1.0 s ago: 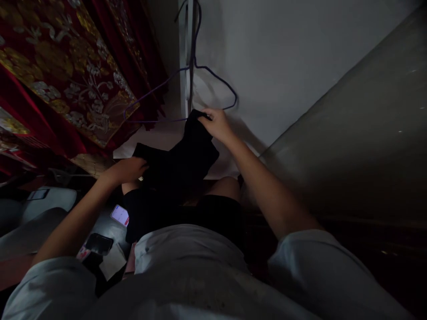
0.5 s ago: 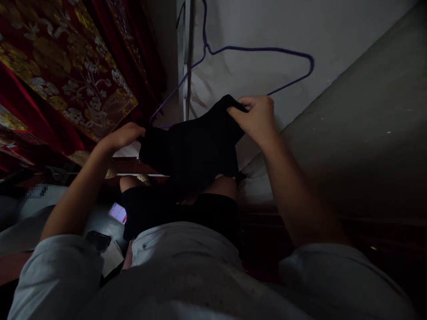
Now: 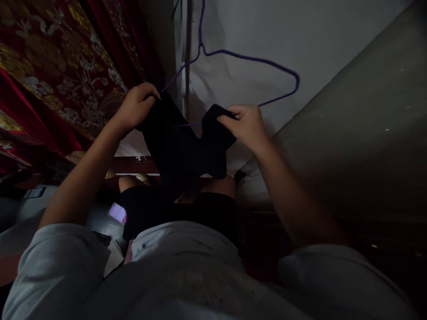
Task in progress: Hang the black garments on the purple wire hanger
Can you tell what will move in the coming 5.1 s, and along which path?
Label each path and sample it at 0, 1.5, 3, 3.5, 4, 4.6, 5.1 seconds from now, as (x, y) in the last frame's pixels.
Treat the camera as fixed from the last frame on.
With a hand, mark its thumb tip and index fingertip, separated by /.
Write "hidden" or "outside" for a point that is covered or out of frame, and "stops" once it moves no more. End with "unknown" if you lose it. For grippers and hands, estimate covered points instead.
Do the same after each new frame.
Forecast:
black garment: (185, 149) (189, 132) (174, 148) (197, 136) (186, 131) (183, 129) (181, 129)
purple wire hanger: (202, 58) (187, 63) (134, 80) (186, 54) (181, 69) stops
left hand: (152, 101)/(158, 100) (146, 82)/(145, 85) (117, 59)/(104, 38) (177, 154)/(182, 143) (191, 176)/(187, 172) (187, 175)/(189, 174) (185, 175)/(186, 176)
right hand: (220, 118)/(225, 124) (269, 76)/(243, 105) (239, 69)/(220, 81) (299, 77)/(271, 75) (257, 148)/(253, 148) (187, 175)/(192, 179) (191, 161)/(194, 167)

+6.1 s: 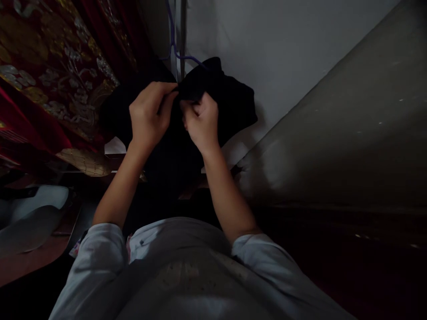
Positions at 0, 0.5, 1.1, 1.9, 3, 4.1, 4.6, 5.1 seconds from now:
black garment: (177, 126) (186, 124) (182, 153) (183, 150) (182, 142) (203, 124) (194, 116) (181, 138)
purple wire hanger: (175, 55) (175, 55) (175, 55) (176, 61) (188, 57) (169, 52) (168, 47) (157, 70)
right hand: (178, 98)/(185, 109) (176, 143)/(181, 151) (172, 168)/(173, 151) (194, 97)/(195, 102) (214, 108)/(228, 116) (233, 86)/(233, 105) (298, 52)/(246, 64) (237, 143)/(188, 131)

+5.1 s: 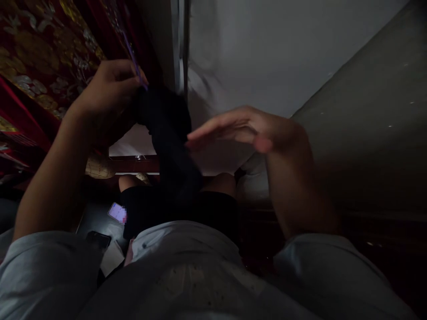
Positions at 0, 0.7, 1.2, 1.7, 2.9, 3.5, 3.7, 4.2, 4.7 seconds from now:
black garment: (184, 141) (165, 171) (185, 115) (182, 137) (175, 123) (180, 127) stops
purple wire hanger: (161, 76) (139, 122) (211, 37) (185, 53) (188, 63) stops
right hand: (237, 148)/(190, 135) (179, 139)/(173, 110) (233, 95)/(253, 61) (221, 106)/(239, 64) (187, 166)/(186, 173) (207, 105)/(204, 128) (188, 158)/(193, 167) (185, 167)/(187, 170) (184, 171)/(187, 177)

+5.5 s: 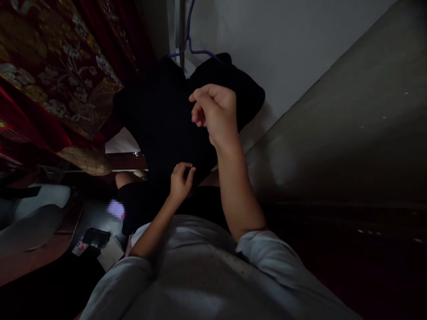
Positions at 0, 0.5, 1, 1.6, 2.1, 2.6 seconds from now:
black garment: (180, 123) (182, 128) (185, 112) (172, 168) (182, 167) (183, 148)
left hand: (194, 167)/(194, 168) (187, 89)/(190, 88) unknown
right hand: (195, 83)/(192, 99) (186, 103)/(189, 115) (184, 143)/(187, 151) (176, 161)/(178, 151) (189, 153)/(190, 155) (186, 86)/(183, 96)

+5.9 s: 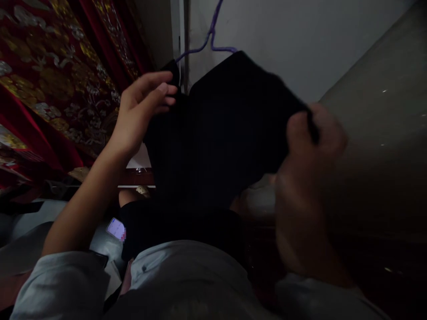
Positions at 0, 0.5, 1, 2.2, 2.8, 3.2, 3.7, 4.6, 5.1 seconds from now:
black garment: (213, 133) (134, 206) (179, 145) (180, 142) (179, 141) (179, 139) (179, 142) (182, 145) (175, 139)
purple wire hanger: (210, 46) (133, 150) (154, 78) (180, 89) stops
left hand: (164, 81)/(175, 78) (142, 154)/(131, 171) (145, 113)/(135, 99) (186, 191)/(172, 176) (184, 192)/(172, 179) (187, 193)/(174, 180) (183, 194)/(180, 186) (185, 188)/(187, 187) (182, 151)/(184, 145)
right hand: (293, 117)/(277, 113) (213, 145)/(210, 129) (229, 75)/(229, 92) (181, 189)/(188, 188) (182, 192)/(185, 194) (183, 191)/(190, 192) (183, 196)/(184, 201) (188, 115)/(189, 126) (192, 109)/(193, 123)

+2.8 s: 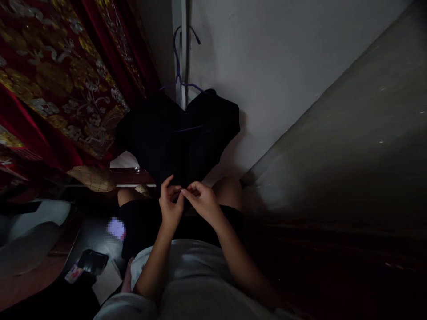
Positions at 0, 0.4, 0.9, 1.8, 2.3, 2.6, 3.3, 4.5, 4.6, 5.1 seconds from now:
black garment: (179, 138) (179, 136) (179, 138) (182, 141) (175, 135) (182, 146) (195, 140) (194, 195) (192, 188) (187, 170)
left hand: (184, 189)/(172, 176) (187, 190)/(174, 177) (183, 191)/(181, 183) (185, 185)/(187, 184) (183, 147)/(184, 141) (190, 110)/(188, 110) unknown
right hand: (182, 189)/(185, 191) (183, 188)/(190, 189) (183, 193)/(185, 198) (188, 110)/(190, 121) (193, 103)/(194, 118) (188, 108)/(191, 117) (187, 177)/(191, 184) (193, 161)/(197, 167) (198, 148)/(190, 148) (192, 122)/(194, 130)

